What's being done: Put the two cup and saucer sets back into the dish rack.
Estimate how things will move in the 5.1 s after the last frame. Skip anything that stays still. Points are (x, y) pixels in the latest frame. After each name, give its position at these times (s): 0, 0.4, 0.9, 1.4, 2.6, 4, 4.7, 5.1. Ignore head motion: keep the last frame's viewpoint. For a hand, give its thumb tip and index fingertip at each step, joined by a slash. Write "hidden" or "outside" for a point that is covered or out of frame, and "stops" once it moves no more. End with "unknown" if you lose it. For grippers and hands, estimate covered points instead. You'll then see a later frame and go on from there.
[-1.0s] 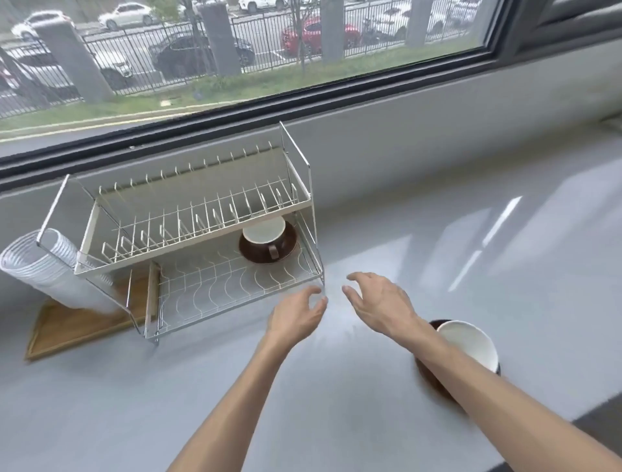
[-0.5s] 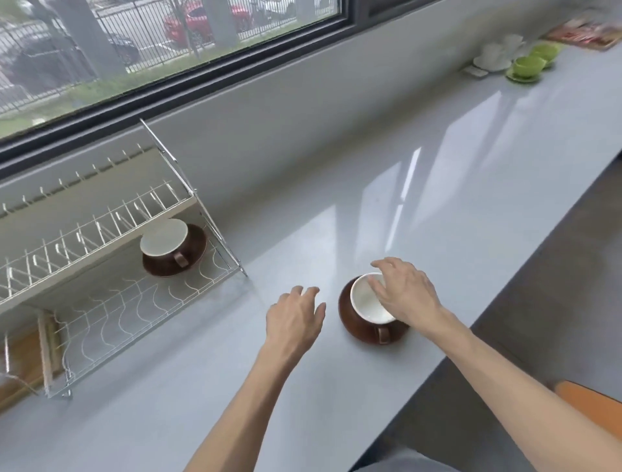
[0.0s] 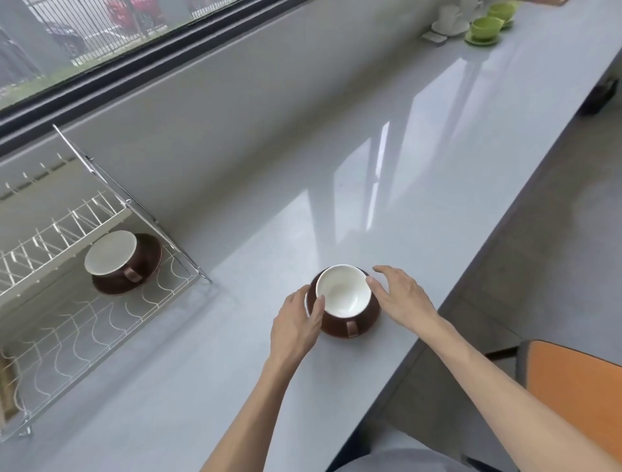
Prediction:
brown cup and saucer set: (343, 299) (344, 298) (341, 302) (307, 317) (132, 390) (34, 339) (13, 338) (10, 337)
left hand: (321, 294)/(309, 282) (326, 288)/(322, 285) (324, 294)/(322, 289) (285, 313)/(283, 304) (89, 407)/(95, 393) outside/(4, 345) outside (14, 332)/(13, 320)
right hand: (370, 277)/(376, 267) (365, 277)/(366, 273) (364, 279)/(358, 278) (324, 290)/(320, 287) (134, 353)/(137, 352) (31, 307)/(52, 317) (14, 304)/(25, 311) (70, 284)/(76, 277)

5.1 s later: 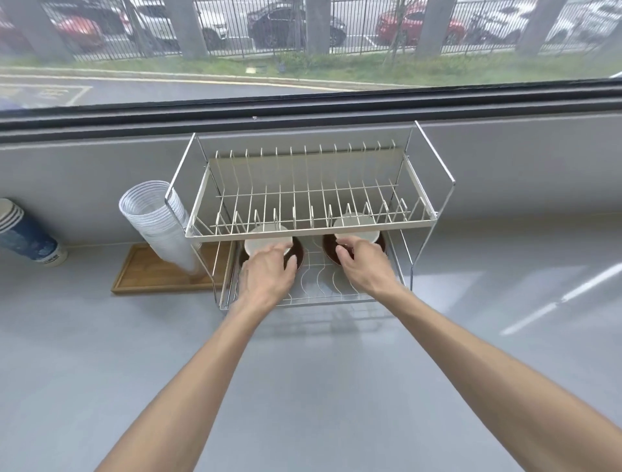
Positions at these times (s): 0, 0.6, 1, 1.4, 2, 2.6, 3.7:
left hand: (292, 255)/(289, 242) (342, 238)/(327, 242) (344, 234)/(326, 242) (344, 237)/(325, 243) (343, 250)/(327, 251) (300, 262)/(299, 263) (250, 251)/(254, 253)
right hand: (340, 246)/(338, 239) (372, 240)/(376, 254) (374, 230)/(375, 229) (379, 239)/(375, 229) (379, 242)/(378, 243) (350, 243)/(351, 237) (292, 239)/(297, 247)

